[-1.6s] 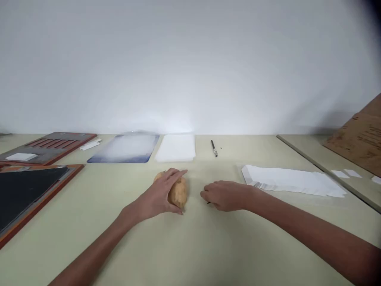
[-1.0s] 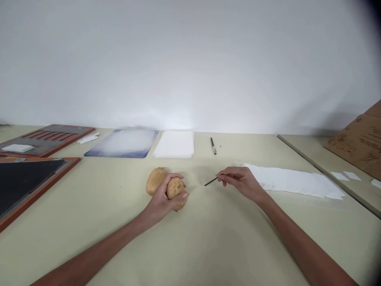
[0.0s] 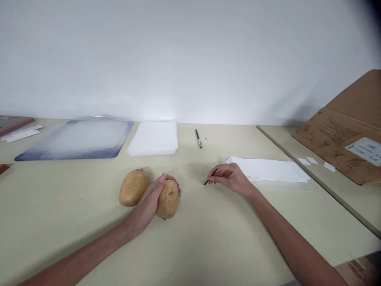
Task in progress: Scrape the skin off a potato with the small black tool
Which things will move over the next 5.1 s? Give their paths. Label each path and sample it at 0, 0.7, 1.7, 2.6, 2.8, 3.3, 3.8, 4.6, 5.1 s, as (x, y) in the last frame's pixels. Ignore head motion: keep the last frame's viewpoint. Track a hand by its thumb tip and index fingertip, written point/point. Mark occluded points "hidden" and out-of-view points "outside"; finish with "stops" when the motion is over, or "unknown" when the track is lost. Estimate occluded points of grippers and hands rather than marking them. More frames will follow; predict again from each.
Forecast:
small black scraping tool: (211, 176) (194, 176) (179, 171) (179, 171) (178, 171) (178, 172) (177, 174) (178, 174) (206, 159)
right hand: (210, 179)/(211, 181) (194, 174)/(192, 176) (179, 169)/(177, 174) (176, 175)/(174, 175) (177, 175)/(173, 175) (176, 177)/(173, 180) (174, 180)/(172, 181) (175, 178)/(173, 178) (203, 162)/(201, 163)

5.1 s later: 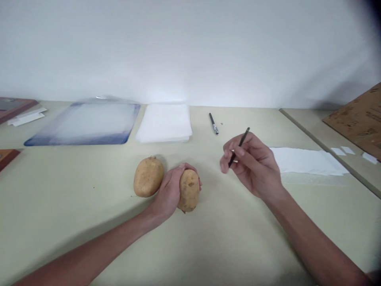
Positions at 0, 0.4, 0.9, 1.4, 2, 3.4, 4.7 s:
yellow-brown potato: (189, 191) (189, 192) (188, 192) (189, 192) (187, 191) (192, 199) (192, 203)
small black scraping tool: (239, 148) hidden hidden hidden (216, 172) (206, 175) (223, 168)
left hand: (185, 164)/(196, 179) (184, 165)/(196, 178) (184, 164)/(194, 178) (185, 163)/(196, 179) (186, 161)/(196, 176) (190, 171)/(200, 191) (192, 171)/(207, 184)
right hand: (232, 151)/(232, 153) (192, 193)/(193, 187) (193, 188)/(195, 189) (219, 198)/(201, 193) (224, 163)/(216, 172) (199, 180)/(201, 184) (216, 171)/(217, 167)

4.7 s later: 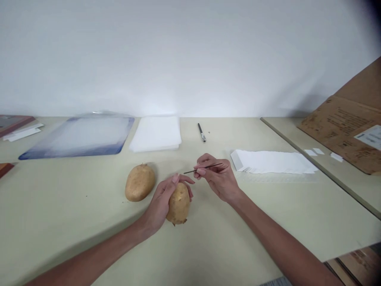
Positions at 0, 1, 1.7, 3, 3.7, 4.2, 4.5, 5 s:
small black scraping tool: (202, 168) (193, 180) (197, 170) (188, 177) stops
left hand: (178, 173)/(193, 185) (178, 173)/(184, 188) (183, 170)/(188, 187) (182, 170)/(188, 192) stops
right hand: (196, 171)/(197, 168) (187, 182)/(186, 173) (194, 173)/(190, 175) (186, 184)/(184, 187) stops

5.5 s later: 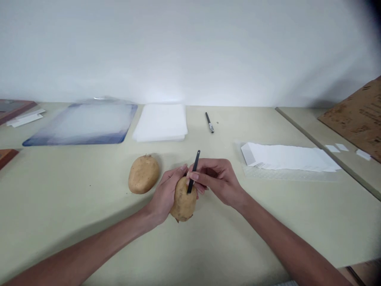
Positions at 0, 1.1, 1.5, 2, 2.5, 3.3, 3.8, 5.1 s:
small black scraping tool: (193, 172) (194, 171) (195, 172) (217, 162) (217, 163) (197, 170) stops
right hand: (192, 176)/(192, 183) (192, 176)/(193, 184) (193, 176)/(193, 182) (211, 165)/(208, 160) (213, 173)/(204, 167) (193, 176)/(194, 181) (191, 181)/(198, 184) (191, 180)/(197, 185)

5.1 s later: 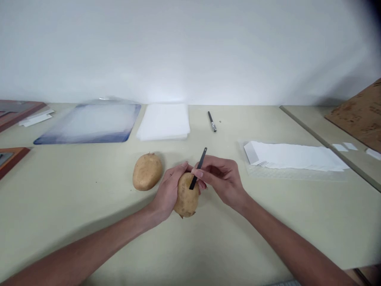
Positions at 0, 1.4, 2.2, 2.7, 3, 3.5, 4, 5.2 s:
right hand: (194, 177)/(200, 182) (195, 176)/(199, 182) (195, 176)/(200, 183) (195, 174)/(201, 181) (196, 173)/(200, 179) (193, 175)/(198, 186) (197, 173)/(196, 175) (194, 178)/(191, 179)

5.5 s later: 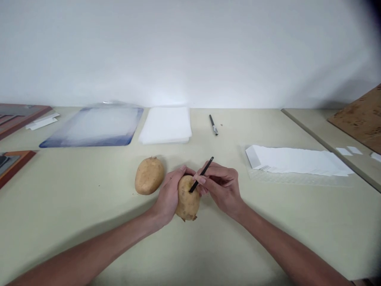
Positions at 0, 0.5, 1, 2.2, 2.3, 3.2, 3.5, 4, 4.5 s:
small black scraping tool: (201, 175) (202, 175) (201, 176) (199, 182) (201, 182) (204, 173) stops
right hand: (198, 180)/(196, 181) (197, 181)/(197, 183) (196, 182)/(196, 185) (193, 190)/(200, 198) (194, 191)/(198, 195) (200, 178)/(199, 180) stops

